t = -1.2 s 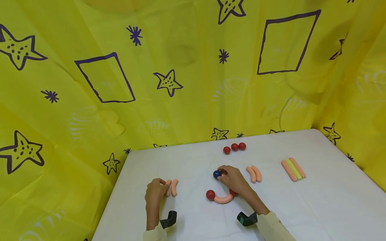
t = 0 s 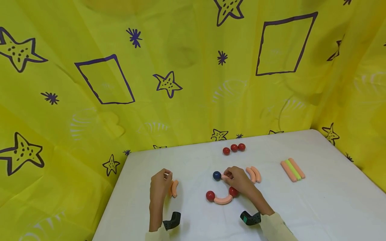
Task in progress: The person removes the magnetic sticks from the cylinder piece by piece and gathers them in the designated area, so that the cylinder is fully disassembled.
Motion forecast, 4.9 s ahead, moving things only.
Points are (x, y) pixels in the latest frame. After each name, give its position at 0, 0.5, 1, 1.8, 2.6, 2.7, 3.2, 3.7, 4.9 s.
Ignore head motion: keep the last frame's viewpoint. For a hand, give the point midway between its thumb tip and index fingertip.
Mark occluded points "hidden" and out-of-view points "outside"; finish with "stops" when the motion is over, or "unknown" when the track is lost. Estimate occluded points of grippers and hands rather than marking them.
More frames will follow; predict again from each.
blue magnetic ball: (217, 175) (216, 177) (210, 183) (203, 179) (204, 179) (204, 179) (205, 174) (214, 158) (219, 151)
curved peach magnetic stick: (223, 201) (223, 201) (229, 205) stops
red magnetic ball: (210, 195) (210, 195) (216, 207) stops
left hand: (174, 175) (199, 179) (214, 182) (210, 180) (209, 180) (209, 180) (211, 176) (219, 160) (222, 152)
right hand: (226, 178) (226, 179) (220, 182) (221, 182) (222, 182) (223, 182) (226, 182) (228, 182) (230, 189)

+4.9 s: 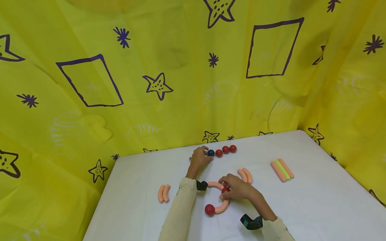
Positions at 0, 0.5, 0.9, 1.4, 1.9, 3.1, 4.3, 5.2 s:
curved peach magnetic stick: (216, 185) (216, 185) (215, 184) (215, 184) (211, 183) (208, 187) (156, 188) (152, 193)
red magnetic ball: (226, 191) (226, 191) (226, 190) (225, 190) (219, 184) (218, 182) stops
curved peach magnetic stick: (223, 208) (223, 207) (223, 207) (223, 207) (225, 199) (227, 196) stops
red magnetic ball: (209, 210) (210, 210) (210, 209) (211, 210) (218, 209) (224, 205) stops
left hand: (214, 154) (213, 156) (213, 164) (217, 178) (213, 185) (213, 189) (160, 182) (156, 187)
right hand: (223, 191) (223, 192) (223, 193) (223, 191) (221, 185) (219, 183) stops

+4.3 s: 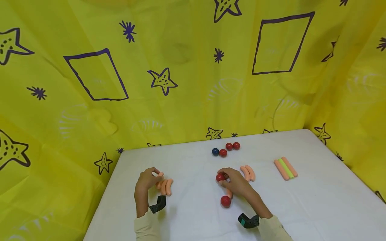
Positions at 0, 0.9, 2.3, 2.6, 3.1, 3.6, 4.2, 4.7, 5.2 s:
red magnetic ball: (220, 178) (220, 178) (220, 177) (220, 178) (220, 178) (217, 179) (217, 179) (211, 175) (210, 174)
left hand: (164, 177) (159, 182) (161, 172) (177, 167) (216, 176) (223, 180) (222, 181) (217, 177) (216, 175)
right hand: (222, 179) (221, 179) (222, 179) (223, 179) (228, 186) (225, 185) stops

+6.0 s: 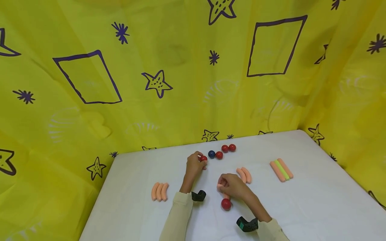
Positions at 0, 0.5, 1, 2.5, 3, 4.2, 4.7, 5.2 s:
curved peach magnetic stick: (225, 195) (225, 195) (225, 195) (224, 195) (220, 190) stops
red magnetic ball: (226, 204) (226, 204) (226, 204) (226, 205) (211, 193) (209, 188) (201, 184) (202, 184)
left hand: (208, 159) (208, 155) (208, 155) (204, 176) (209, 186) (214, 190) (206, 185) (207, 185)

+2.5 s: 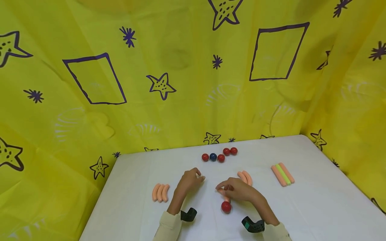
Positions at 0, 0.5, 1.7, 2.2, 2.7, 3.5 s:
curved peach magnetic stick: (225, 197) (221, 193) (217, 192) (218, 193) (219, 193) (222, 189)
red magnetic ball: (226, 207) (212, 195) (210, 190) (203, 186) (203, 186) (197, 164)
left hand: (205, 178) (210, 188) (215, 192) (207, 187) (208, 187) (202, 166)

